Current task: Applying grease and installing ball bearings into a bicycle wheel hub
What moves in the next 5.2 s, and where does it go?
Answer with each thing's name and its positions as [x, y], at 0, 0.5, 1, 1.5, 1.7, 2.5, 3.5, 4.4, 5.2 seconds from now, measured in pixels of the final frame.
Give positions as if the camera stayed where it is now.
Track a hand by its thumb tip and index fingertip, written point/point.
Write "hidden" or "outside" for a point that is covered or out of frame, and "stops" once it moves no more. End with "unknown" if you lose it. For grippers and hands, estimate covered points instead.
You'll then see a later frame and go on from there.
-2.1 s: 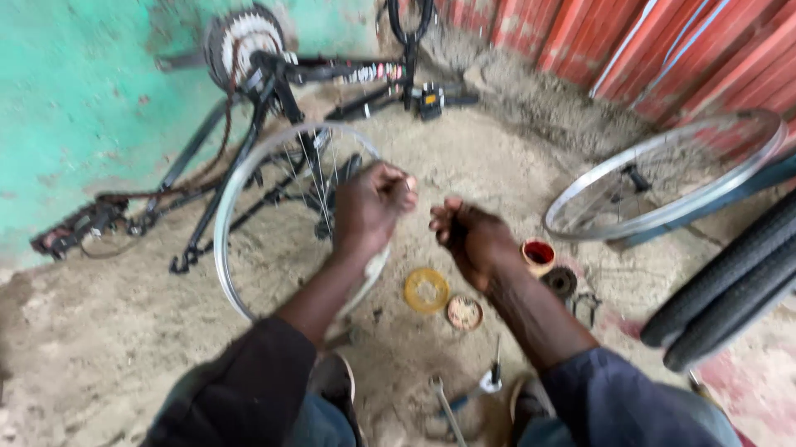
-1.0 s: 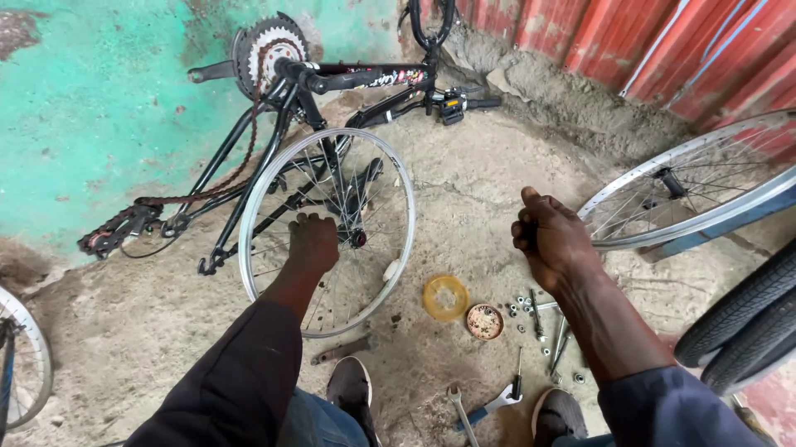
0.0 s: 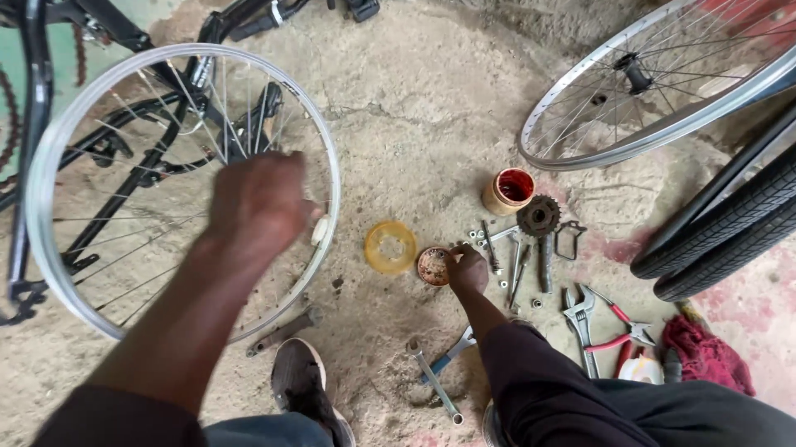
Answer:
silver bicycle wheel with white reflector: [184, 195] [184, 195] [184, 195] [184, 195] [184, 195] [175, 200] [246, 199] [330, 274] [348, 236]
round orange lid of ball bearings: [435, 266] [435, 266] [435, 266] [435, 266] [435, 266] [416, 265] [525, 130] [360, 147] [227, 114]
left hand: [302, 208]/[288, 185] [256, 205]/[222, 188] [184, 228]/[136, 197] [166, 211]/[157, 185] [180, 226]/[172, 206] [199, 224]/[193, 217] [287, 197]/[253, 176] [327, 260]/[323, 248] [358, 230]/[332, 217]
right hand: [448, 260]/[452, 256] [475, 265]/[494, 262] [444, 275]/[456, 282] [444, 273]/[452, 279] [446, 272]/[449, 280] [425, 267]/[435, 263] [559, 129]/[579, 133] [470, 102]/[484, 109] [500, 91]/[500, 93]

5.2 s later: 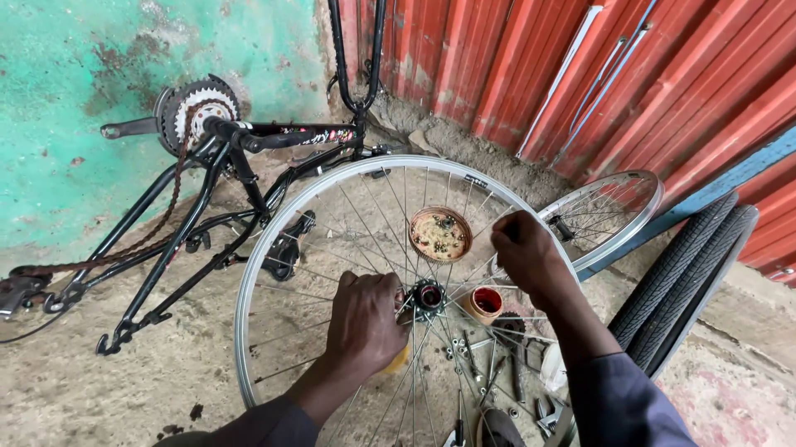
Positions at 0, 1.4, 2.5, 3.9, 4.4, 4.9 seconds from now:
silver bicycle wheel with white reflector: [408, 310] [381, 315] [376, 313] [372, 308] [375, 309] [353, 305]
round orange lid of ball bearings: [440, 235] [416, 237] [417, 236] [411, 230] [407, 230] [386, 225]
left hand: [407, 313]/[393, 302] [387, 318]/[375, 308] [384, 318]/[374, 310] [373, 315]/[367, 303] [378, 310]/[368, 302] [365, 300]/[352, 294]
right hand: [495, 238]/[495, 239] [436, 278]/[430, 271] [411, 308]/[409, 303] [411, 329]/[401, 304] [433, 300]/[433, 282] [527, 298]/[530, 285]

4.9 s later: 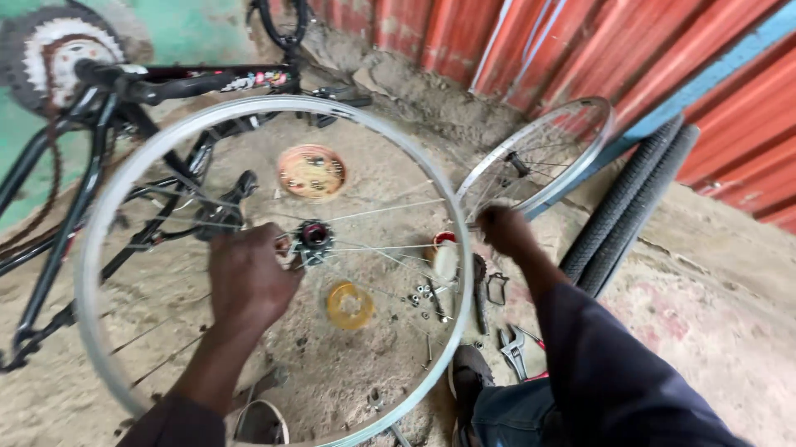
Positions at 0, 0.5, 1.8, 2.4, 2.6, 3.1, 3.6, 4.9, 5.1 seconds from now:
silver bicycle wheel with white reflector: [276, 267] [253, 249] [235, 269] [284, 293] [291, 299] [332, 293] [331, 292] [303, 275] [303, 275]
round orange lid of ball bearings: [311, 171] [255, 171] [261, 173] [292, 195] [313, 207] [352, 210] [355, 210] [320, 187] [321, 187]
left hand: [300, 257]/[283, 253] [260, 267]/[233, 264] [266, 266]/[247, 259] [279, 289]/[264, 284] [289, 306]/[277, 296] [326, 306]/[308, 294] [321, 304]/[310, 294] [302, 281]/[287, 278] [303, 280]/[287, 277]
right hand: [481, 231]/[483, 218] [460, 278]/[458, 259] [458, 255]/[462, 243] [382, 197]/[396, 168] [335, 251]/[340, 202] [327, 255]/[330, 213] [324, 258]/[334, 211] [341, 261]/[315, 266] [339, 264]/[317, 269]

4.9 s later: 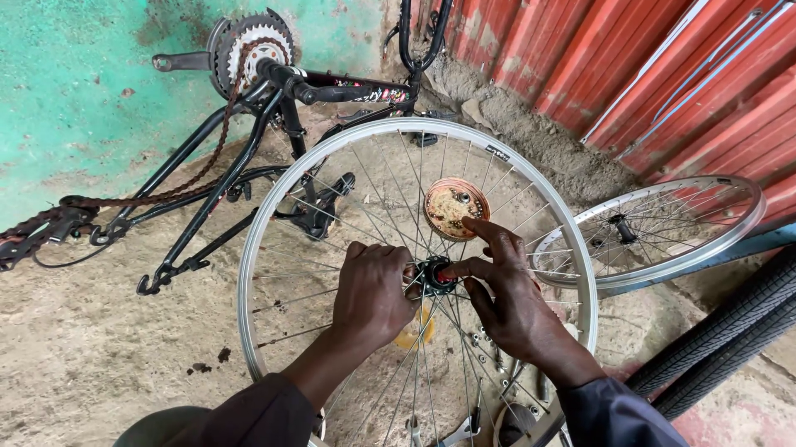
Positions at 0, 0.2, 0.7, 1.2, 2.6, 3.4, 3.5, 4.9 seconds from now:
silver bicycle wheel with white reflector: [418, 283] [418, 283] [417, 282] [418, 282] [434, 301] [428, 292] [426, 289] [418, 278]
round orange lid of ball bearings: [456, 209] [457, 209] [456, 208] [458, 208] [481, 232] [472, 221] [469, 218] [453, 203]
left hand: [414, 288]/[405, 281] [415, 287]/[405, 280] [414, 287]/[405, 278] [413, 286]/[406, 281] [423, 309]/[419, 301] [417, 300]/[414, 288] [414, 297]/[412, 286] [407, 281]/[403, 277]
right hand: [468, 282]/[444, 279] [465, 284]/[445, 282] [469, 292]/[446, 286] [472, 286]/[446, 277] [456, 276]/[471, 231] [471, 272]/[475, 244] [470, 276]/[473, 251] [446, 309]/[455, 287]

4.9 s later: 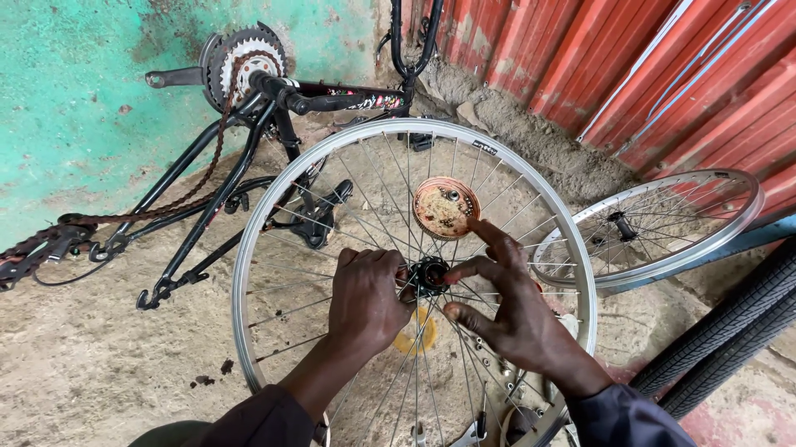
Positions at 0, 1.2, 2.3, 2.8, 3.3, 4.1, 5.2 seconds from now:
silver bicycle wheel with white reflector: [414, 283] [451, 291] [437, 300] [431, 299] [428, 299] [444, 311] [454, 319]
round orange lid of ball bearings: [445, 207] [425, 215] [393, 232] [400, 233] [406, 234] [423, 248] [434, 255]
left hand: [403, 287]/[399, 283] [422, 285]/[405, 285] [441, 316]/[400, 304] [428, 317]/[406, 306] [430, 321]/[410, 310] [448, 337]/[430, 325] [458, 349]/[430, 335]
right hand: [441, 314]/[450, 291] [488, 271]/[510, 269] [475, 268]/[488, 247] [466, 302]/[455, 280] [470, 306]/[463, 291] [432, 298]/[426, 256] [453, 270]/[439, 252]

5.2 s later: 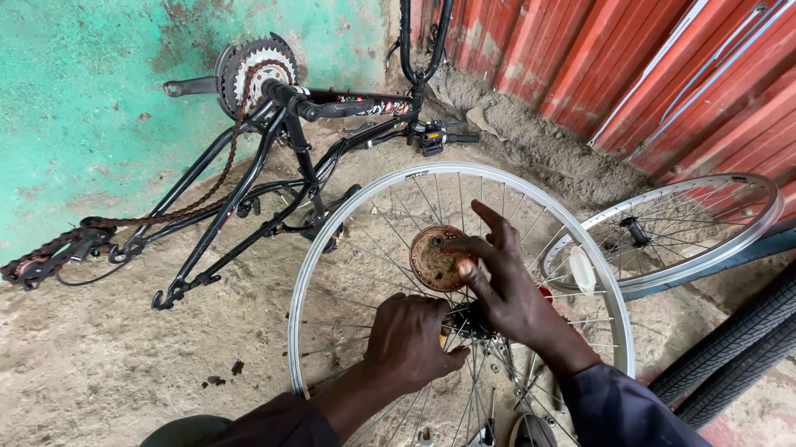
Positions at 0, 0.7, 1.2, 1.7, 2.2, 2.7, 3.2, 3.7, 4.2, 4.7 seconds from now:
silver bicycle wheel with white reflector: [461, 320] [458, 320] [449, 314] [435, 294] [431, 292] [426, 290] [432, 291] [455, 317] [463, 322] [451, 312]
round orange lid of ball bearings: [442, 257] [442, 257] [435, 248] [412, 229] [409, 227] [402, 225] [404, 227] [442, 256] [445, 262] [436, 250]
left hand: [464, 350]/[436, 337] [463, 350]/[437, 335] [456, 341]/[426, 326] [433, 320]/[412, 308] [434, 316]/[410, 306] [431, 313]/[408, 304] [434, 313]/[411, 304] [456, 346]/[438, 334] [460, 350]/[447, 341] [460, 343]/[430, 327]
right hand: [460, 272]/[446, 254] [461, 266]/[469, 260] [481, 256]/[493, 249] [456, 304]/[468, 278] [449, 319]/[459, 283] [446, 326]/[447, 288] [455, 312]/[456, 264] [433, 308]/[424, 257] [428, 312]/[424, 264] [488, 264]/[472, 253]

